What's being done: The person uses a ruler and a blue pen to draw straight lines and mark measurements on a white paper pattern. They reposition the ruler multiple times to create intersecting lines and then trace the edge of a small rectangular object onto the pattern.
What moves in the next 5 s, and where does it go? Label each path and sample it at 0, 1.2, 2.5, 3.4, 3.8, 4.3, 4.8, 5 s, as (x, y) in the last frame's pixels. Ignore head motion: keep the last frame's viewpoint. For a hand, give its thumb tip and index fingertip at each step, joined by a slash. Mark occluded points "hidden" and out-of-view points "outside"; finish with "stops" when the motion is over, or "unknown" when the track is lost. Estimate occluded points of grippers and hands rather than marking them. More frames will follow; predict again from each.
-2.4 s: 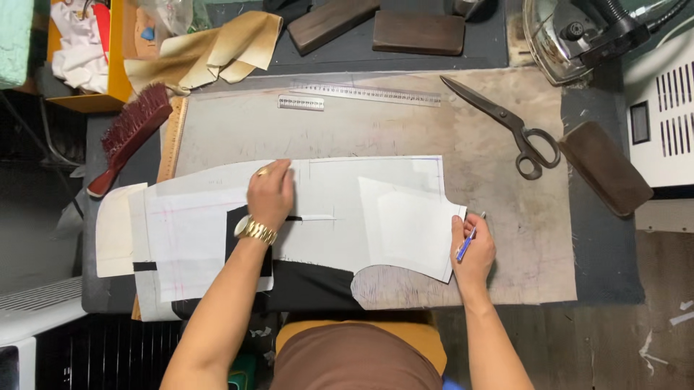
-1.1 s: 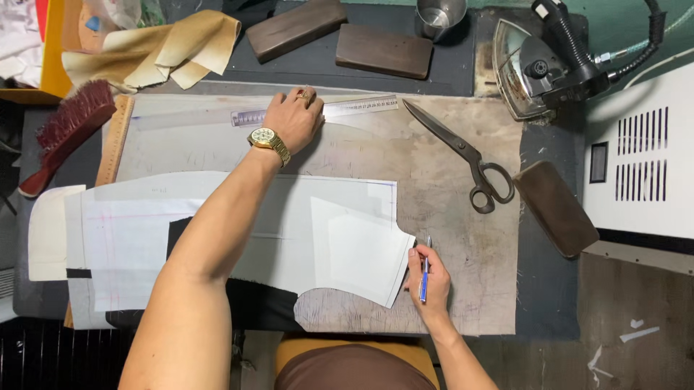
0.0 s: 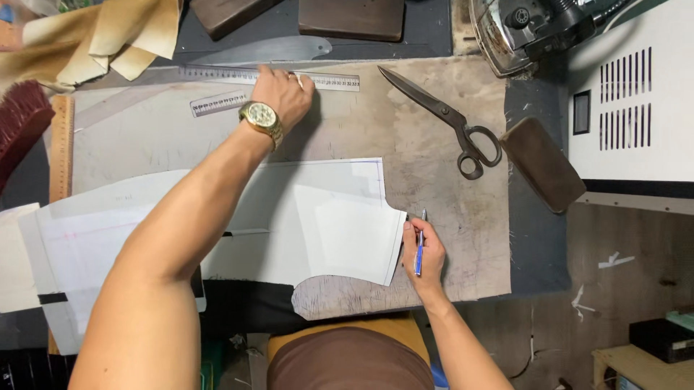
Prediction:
long clear plastic ruler: (269, 79) (310, 194) (309, 187) stops
blue pen: (421, 245) (397, 253) (395, 240) stops
left hand: (297, 98)/(299, 74) (308, 205)/(285, 187) (303, 201)/(275, 183) stops
right hand: (408, 226)/(410, 223) (374, 243)/(377, 236) (375, 234)/(379, 225) (376, 234)/(380, 226) unknown

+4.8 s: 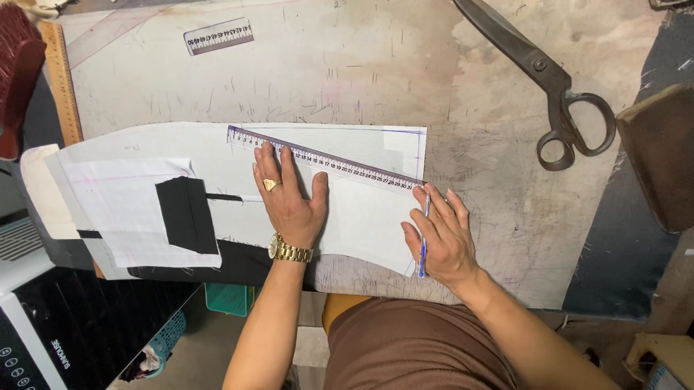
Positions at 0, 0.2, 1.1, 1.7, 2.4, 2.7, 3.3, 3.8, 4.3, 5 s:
long clear plastic ruler: (325, 160) (325, 160) (325, 160) (325, 161) (323, 160) (322, 159) (321, 166) (308, 162) stops
blue pen: (424, 235) (424, 235) (424, 235) (425, 237) (424, 237) (423, 236) (455, 213) (249, 107) (268, 123) (250, 126)
left hand: (322, 172)/(285, 148) (322, 172)/(285, 147) (322, 171)/(285, 148) (323, 168)/(285, 148) (327, 163)/(277, 144) (326, 163)/(276, 144) (319, 164)/(272, 149) (317, 166)/(272, 150) (315, 164)/(269, 149) (316, 165)/(276, 160)
right hand: (404, 223)/(410, 214) (403, 223)/(411, 214) (404, 223)/(411, 214) (403, 224)/(411, 216) (404, 223)/(410, 215) (403, 223)/(410, 215) (420, 186)/(413, 174) (230, 121)/(230, 123) (251, 134)/(258, 139) (244, 140)/(265, 140)

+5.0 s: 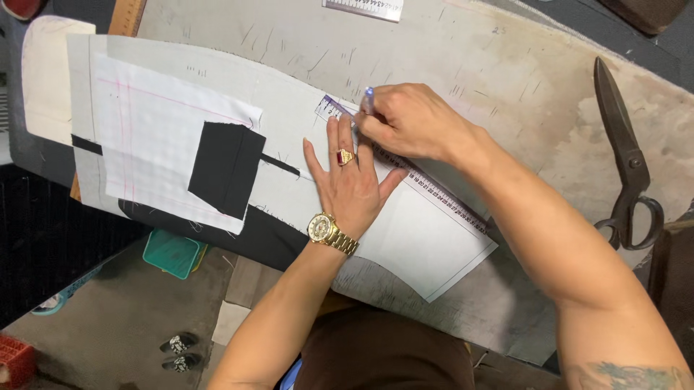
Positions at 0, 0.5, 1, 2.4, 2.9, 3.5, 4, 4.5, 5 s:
blue pen: (367, 105) (453, 172) (470, 250) (427, 150) (439, 154) (481, 263) (476, 165) (430, 152) (420, 146)
left hand: (405, 169)/(365, 148) (402, 167)/(362, 138) (423, 179)/(384, 150) (429, 192)/(392, 160) (431, 190)/(390, 164) (448, 199)/(410, 171) (455, 209)/(414, 178) (455, 211)/(417, 184) (447, 211)/(413, 178)
right hand: (357, 118)/(370, 125) (427, 171)/(415, 166) (463, 239)/(455, 230) (411, 163)/(420, 168) (416, 161)/(407, 160) (483, 255)/(464, 238) (450, 170)/(438, 165) (417, 155)/(402, 151) (413, 164)/(423, 172)

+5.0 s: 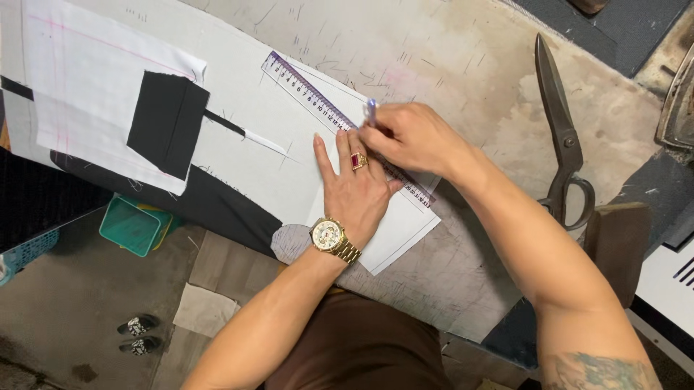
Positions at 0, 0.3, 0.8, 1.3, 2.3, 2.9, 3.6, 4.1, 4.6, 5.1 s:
long clear plastic ruler: (348, 131) (349, 131) (345, 131) (346, 131) (355, 132) (331, 34) (334, 133) (335, 123) stops
blue pen: (370, 113) (378, 117) (443, 177) (436, 170) (454, 268) (418, 271) (398, 244) (364, 197) (369, 195) (369, 195)
white garment pattern panel with black fabric: (241, 135) (241, 135) (241, 135) (241, 135) (241, 135) (257, 141) (308, 188) stops
left hand: (397, 184)/(366, 149) (398, 184)/(367, 154) (402, 179)/(363, 147) (402, 179)/(364, 147) (396, 176)/(372, 136) outside (283, 108)/(299, 103) (314, 152)/(322, 122) stops
right hand: (362, 130)/(373, 141) (357, 121)/(349, 121) (425, 182)/(423, 183) (418, 173)/(415, 179) (443, 248)/(440, 239) (409, 242)/(422, 249) (402, 216)/(408, 217) (352, 177)/(358, 176) (358, 176)/(360, 176) (360, 175)/(360, 175)

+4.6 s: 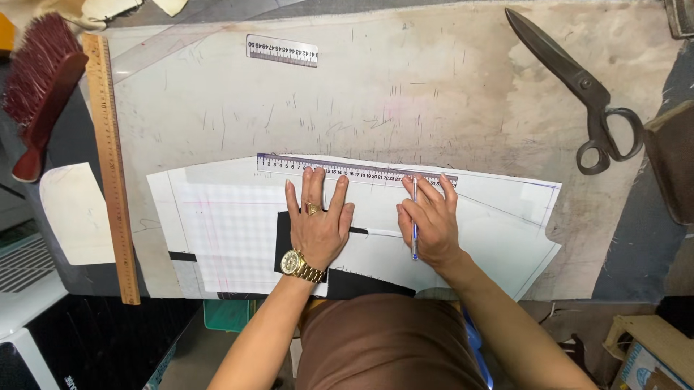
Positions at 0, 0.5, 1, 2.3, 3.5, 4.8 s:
blue pen: (414, 219) (415, 218) (414, 220) (415, 219) (325, 157) (322, 158)
left hand: (350, 202)/(346, 177) (350, 202)/(346, 177) (350, 202)/(346, 177) (375, 203)/(371, 176) (368, 207)/(367, 189) (365, 206)/(369, 185)
right hand: (397, 206)/(398, 206) (398, 206)/(398, 205) (398, 205)/(398, 205) (400, 204)/(399, 203) (322, 167)/(338, 170) (304, 166)/(307, 164)

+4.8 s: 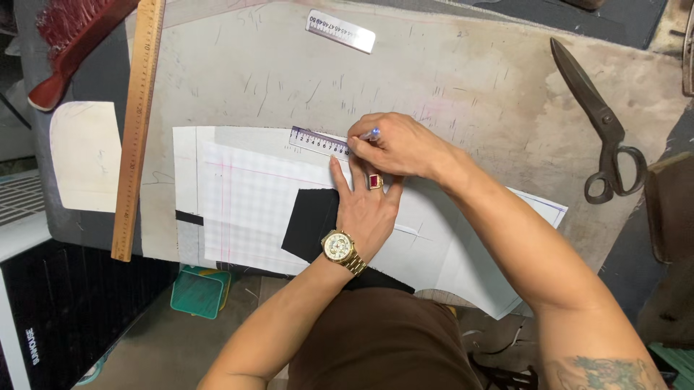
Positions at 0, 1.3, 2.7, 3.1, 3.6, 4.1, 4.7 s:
long clear plastic ruler: (384, 159) (384, 160) (386, 144) (404, 74) stops
blue pen: (367, 136) (415, 147) (456, 172) (487, 235) (476, 245) (249, 172) (290, 162)
cream card template with rounded corner: (85, 156) (85, 156) (85, 156) (85, 156) (87, 155) (41, 153) (114, 215)
left hand: (390, 194)/(397, 175) (388, 197)/(397, 171) (402, 186)/(400, 155) (372, 137)/(364, 97) (90, 170)/(43, 164) (16, 177)/(12, 182) (107, 233)/(98, 217)
right hand: (350, 140)/(348, 141) (401, 154)/(405, 160) (429, 149)/(427, 133) (474, 232)/(483, 223) (465, 230)/(472, 217) (242, 169)/(234, 161) (284, 170)/(277, 164)

